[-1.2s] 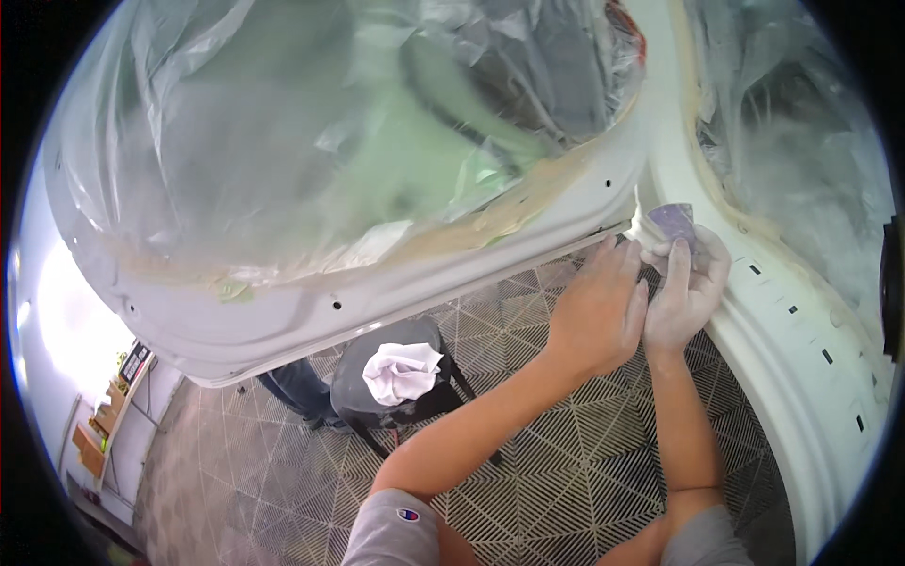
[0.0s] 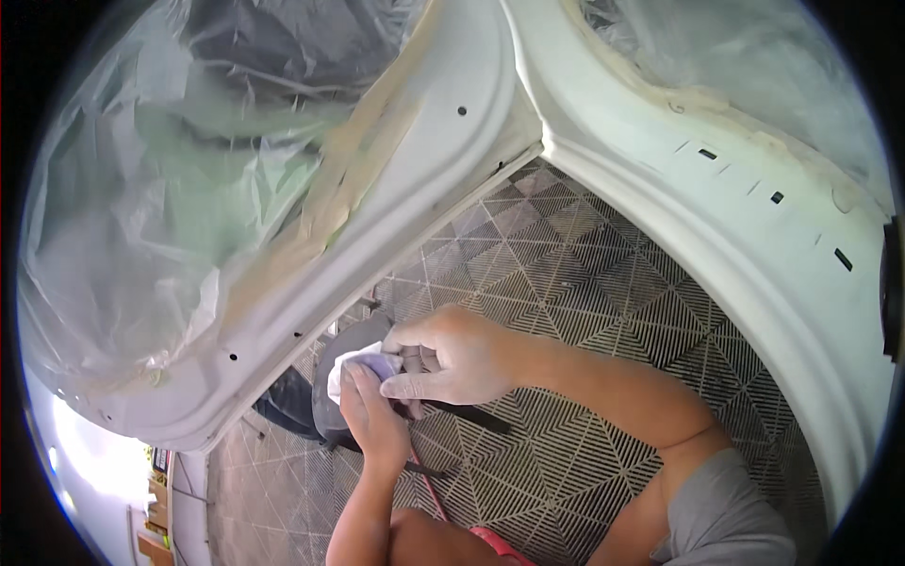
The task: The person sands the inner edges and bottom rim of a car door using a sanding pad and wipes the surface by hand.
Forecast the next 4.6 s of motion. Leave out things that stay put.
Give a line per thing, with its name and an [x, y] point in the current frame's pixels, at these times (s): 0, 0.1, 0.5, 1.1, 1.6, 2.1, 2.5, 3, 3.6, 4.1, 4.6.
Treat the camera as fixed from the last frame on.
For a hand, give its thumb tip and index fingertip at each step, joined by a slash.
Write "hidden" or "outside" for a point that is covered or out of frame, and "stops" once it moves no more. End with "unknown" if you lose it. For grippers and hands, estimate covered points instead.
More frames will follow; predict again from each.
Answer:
purple sanding pad: [375, 368] [372, 358] [441, 258] [448, 241] [350, 344] [239, 403] [240, 394] [234, 400] [249, 400] [261, 375] [261, 357]
left hand: [355, 365]/[380, 367] [351, 354]/[382, 356] [398, 348]/[368, 320] [347, 346]/[270, 337] [395, 370]/[320, 333] [257, 410]/[236, 400] [248, 393]/[239, 379] [251, 400]/[242, 386] [250, 410]/[244, 393] [260, 395]/[262, 374] [271, 373]/[264, 357]
right hand: [396, 380]/[399, 368] [396, 372]/[400, 364] [447, 245]/[448, 242] [454, 242]/[452, 234] [363, 362]/[326, 330] [440, 300]/[433, 296] [472, 206]/[449, 188] [437, 207]/[421, 195] [415, 242]/[397, 233] [404, 254]/[392, 246] [382, 293]/[372, 287]

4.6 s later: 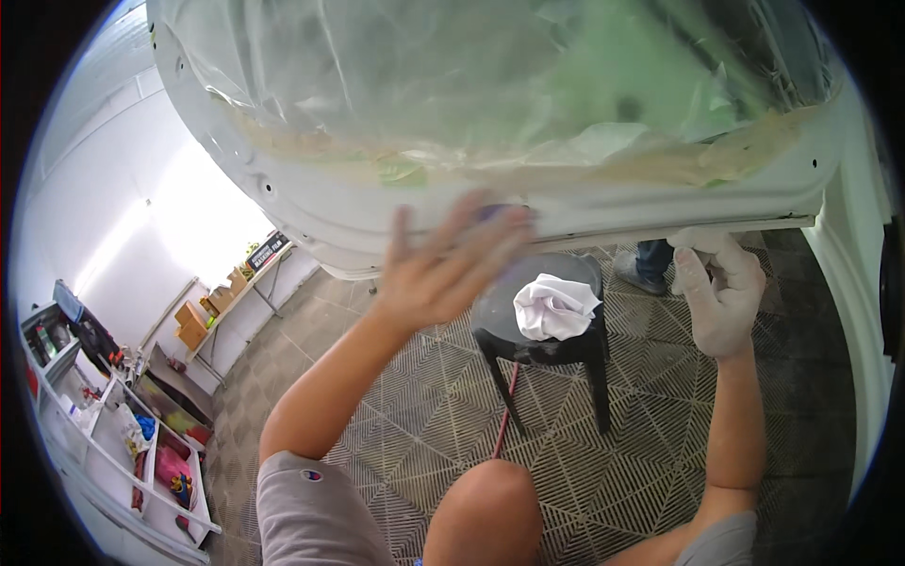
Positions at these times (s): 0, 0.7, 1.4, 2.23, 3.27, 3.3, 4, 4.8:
purple sanding pad: [502, 226] [464, 245] [469, 247] [494, 242] [396, 268] [422, 264] [687, 249] [692, 303]
left hand: [499, 247]/[510, 228] [475, 244]/[477, 228] [471, 252]/[481, 237] [485, 265]/[506, 243] [415, 263]/[428, 251] [424, 263]/[438, 251] [533, 284]/[529, 240] [638, 328]/[671, 295]
right hand: [682, 249]/[676, 238] [683, 258]/[677, 250] [676, 258]/[668, 249] [691, 255]/[687, 241] [684, 262]/[679, 251] [685, 261]/[680, 250] [704, 268]/[682, 219] [671, 332]/[689, 311]

